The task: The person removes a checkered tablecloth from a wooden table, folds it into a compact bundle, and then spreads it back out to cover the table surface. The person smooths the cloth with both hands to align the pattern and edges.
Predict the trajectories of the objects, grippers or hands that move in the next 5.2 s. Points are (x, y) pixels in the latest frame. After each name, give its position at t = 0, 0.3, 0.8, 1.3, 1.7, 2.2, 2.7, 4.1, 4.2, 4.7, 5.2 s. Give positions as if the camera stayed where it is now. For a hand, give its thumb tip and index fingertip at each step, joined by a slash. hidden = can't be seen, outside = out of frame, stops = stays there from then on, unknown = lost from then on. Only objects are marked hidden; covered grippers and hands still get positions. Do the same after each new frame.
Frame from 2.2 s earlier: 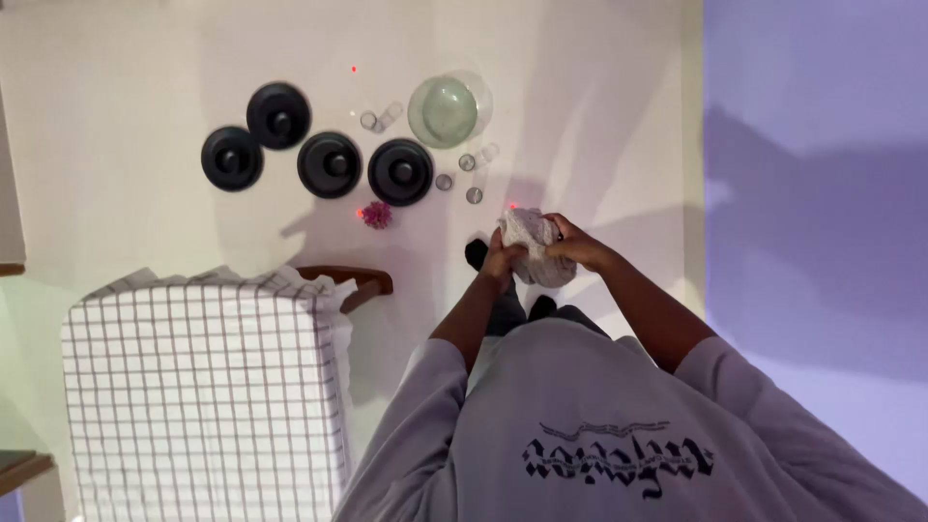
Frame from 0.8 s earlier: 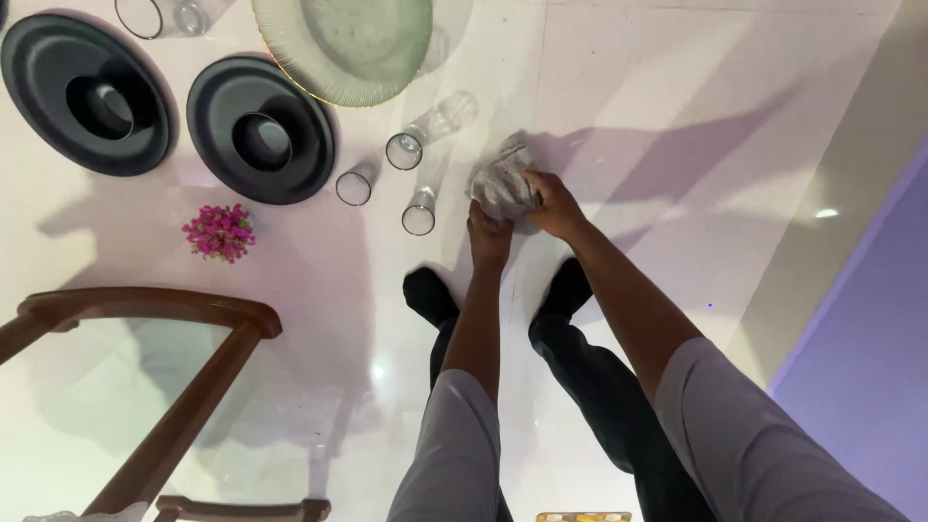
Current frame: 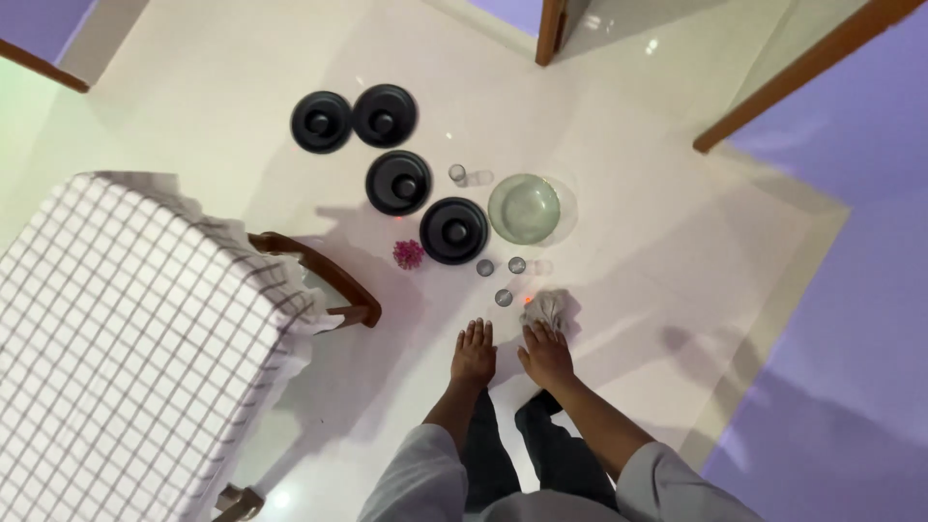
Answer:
white checkered tablecloth with lace trim: (130, 348) (130, 348) (130, 348) (130, 348) (130, 348) (130, 348) (130, 348) (89, 235) (78, 237) (68, 248) (93, 251)
left hand: (496, 344)/(489, 317) (481, 342)/(467, 312) (412, 324)/(394, 293) (343, 319)/(324, 297) (324, 291)/(305, 277) (326, 249)/(302, 246) (327, 244)/(329, 255) (179, 231)/(187, 219) (172, 232)/(182, 220) (142, 242)/(152, 226) (101, 397)/(105, 362)
right hand: (518, 349)/(526, 325) (500, 336)/(511, 303) (418, 316)/(422, 275) (353, 310)/(346, 276) (353, 260)/(353, 222) (328, 201)/(336, 167) (341, 181)/(347, 156) (113, 167)/(115, 177) (82, 172)/(89, 183) (91, 204)/(79, 202) (58, 157)/(39, 160)

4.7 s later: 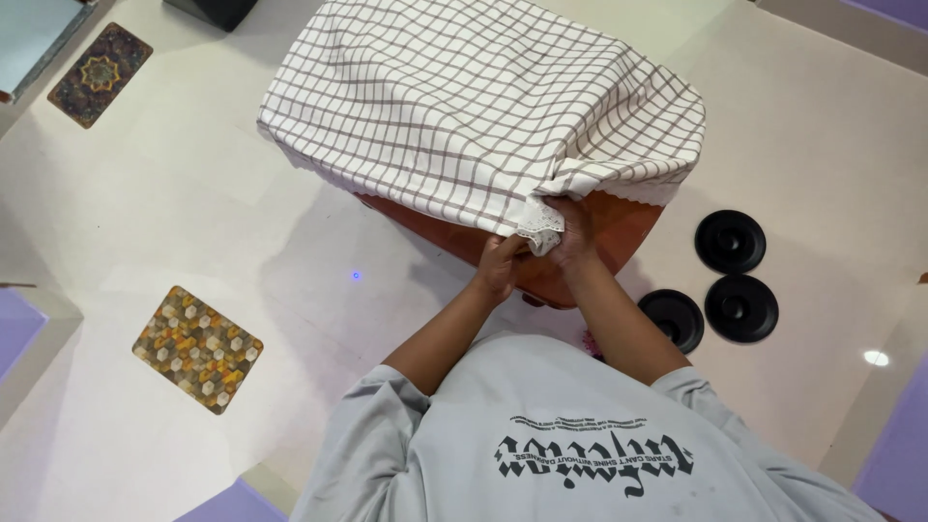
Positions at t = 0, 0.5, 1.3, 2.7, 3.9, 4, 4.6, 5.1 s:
white checkered tablecloth with lace trim: (481, 116) (480, 131) (504, 143) (525, 143) (530, 160) (530, 159) (535, 170) (534, 182)
left hand: (522, 232)/(532, 226) (374, 200)/(393, 175) (478, 216)/(484, 183) (390, 221)/(409, 194) (530, 241)/(507, 217) (516, 237)/(503, 217) (483, 254)/(481, 231) (514, 280)/(526, 264)
right hand: (551, 201)/(549, 185) (603, 223)/(596, 200) (587, 213)/(583, 194) (589, 240)/(587, 219) (503, 275)/(499, 244) (523, 273)/(508, 227) (651, 237)/(612, 245) (562, 190)/(539, 193)

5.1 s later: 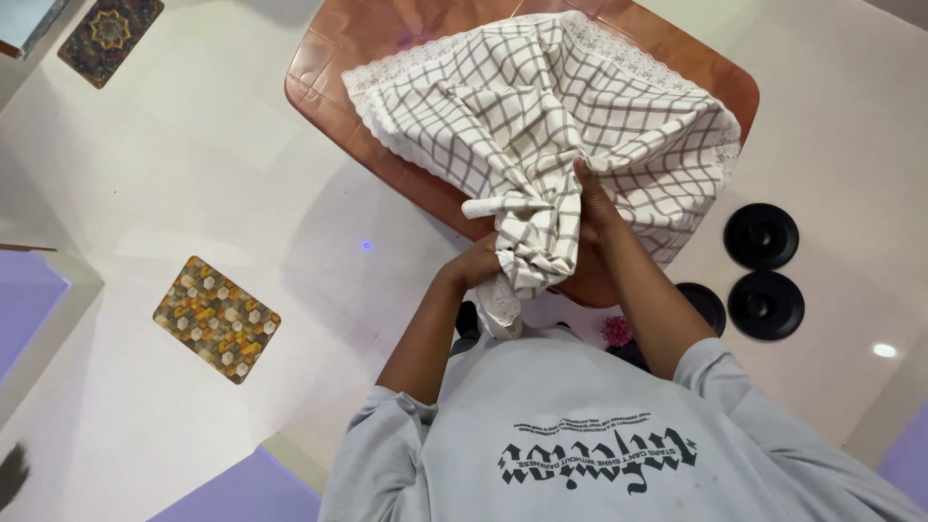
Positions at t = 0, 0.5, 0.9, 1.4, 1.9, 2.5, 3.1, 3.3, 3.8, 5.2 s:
white checkered tablecloth with lace trim: (548, 152) (514, 171) (531, 183) (568, 209) (590, 350) (565, 431) (506, 446) (516, 427) (478, 341) (478, 341)
left hand: (525, 255)/(537, 239) (546, 298)/(557, 287) (534, 321)/(549, 309) (514, 311)/(524, 294) (524, 420)/(537, 409) (496, 457)/(517, 452) (446, 461)/(465, 457) (449, 422)/(466, 423) (446, 386)/(455, 373) (386, 381)/(378, 352)
right hand: (578, 162)/(553, 164) (506, 262)/(527, 250) (530, 255)/(545, 248) (560, 293)/(576, 263) (560, 419)/(591, 394) (511, 473)/(527, 463) (460, 481)/(473, 477) (466, 449)/(474, 448) (468, 408)/(478, 408) (467, 396)/(485, 375)

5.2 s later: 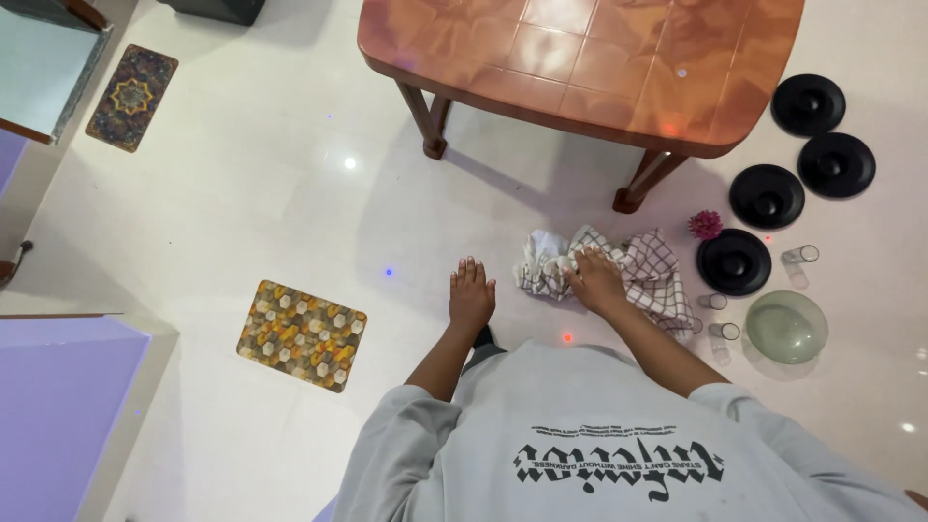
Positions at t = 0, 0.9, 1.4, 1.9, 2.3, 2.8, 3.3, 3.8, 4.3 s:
white checkered tablecloth with lace trim: (621, 276) (621, 276) (621, 276) (621, 276) (621, 276) (621, 276) (573, 250) (586, 262) (591, 254)
left hand: (493, 281)/(479, 261) (464, 241)/(454, 221) (449, 230)/(449, 211) (461, 239)/(469, 222) (468, 257)/(473, 234) (530, 262)/(523, 220) (535, 267)/(533, 238) (530, 269)/(532, 254) (515, 257)/(516, 243)
right hand: (566, 271)/(577, 252) (524, 240)/(541, 226) (504, 244)/(527, 234) (511, 272)/(533, 273) (508, 302)/(521, 314) (540, 284)/(547, 303) (543, 267)/(539, 267) (538, 268)/(533, 268) (523, 259)/(514, 269)

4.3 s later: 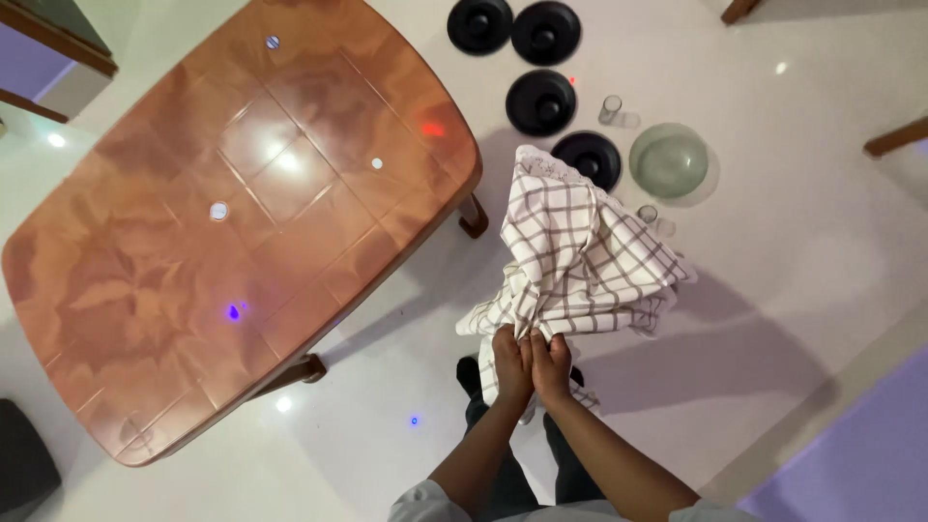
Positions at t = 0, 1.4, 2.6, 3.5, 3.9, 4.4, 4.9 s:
white checkered tablecloth with lace trim: (573, 261) (311, 38) (293, 29) (351, 80) (321, 76) (337, 94) (359, 108)
left hand: (527, 336)/(515, 323) (215, 104)/(190, 87) (160, 5)/outside (345, 179)/(299, 138) (250, 163)/(223, 124) (363, 179)/(301, 138) (363, 228)/(363, 213)
right hand: (534, 329)/(536, 344) (240, 101)/(232, 60) (210, 35)/outside (324, 75)/(329, 92) (314, 84)/(330, 71) (330, 132)/(333, 128) (418, 197)/(424, 172)

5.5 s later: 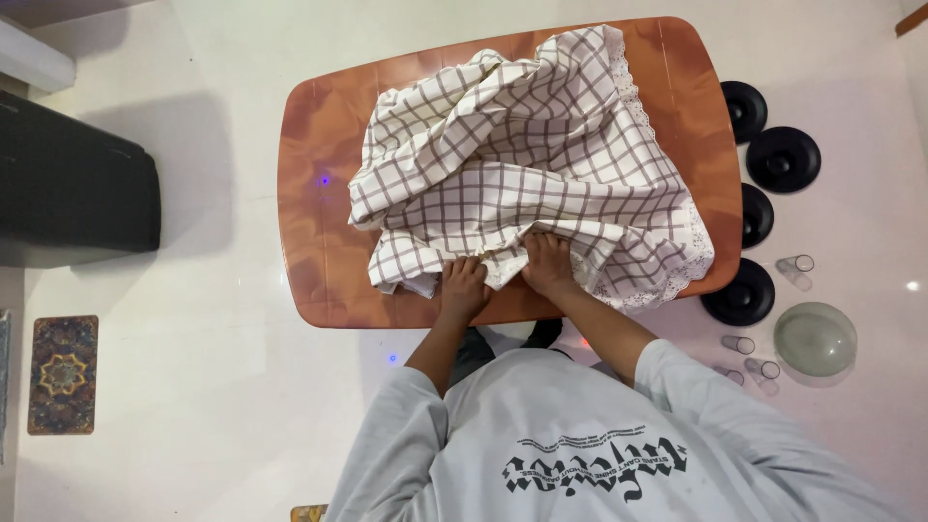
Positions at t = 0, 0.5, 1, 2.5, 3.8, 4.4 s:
white checkered tablecloth with lace trim: (525, 174) (513, 174) (516, 179) (509, 143) (506, 108) (490, 137)
left hand: (485, 283)/(482, 271) (471, 272)/(474, 265) (440, 276)/(447, 264) (419, 232)/(415, 206) (417, 178)/(427, 148) (398, 231)/(401, 219)
right hand: (529, 265)/(527, 238) (521, 260)/(513, 250) (527, 291)/(508, 278) (524, 211)/(521, 184) (480, 160)/(477, 128) (517, 210)/(498, 180)

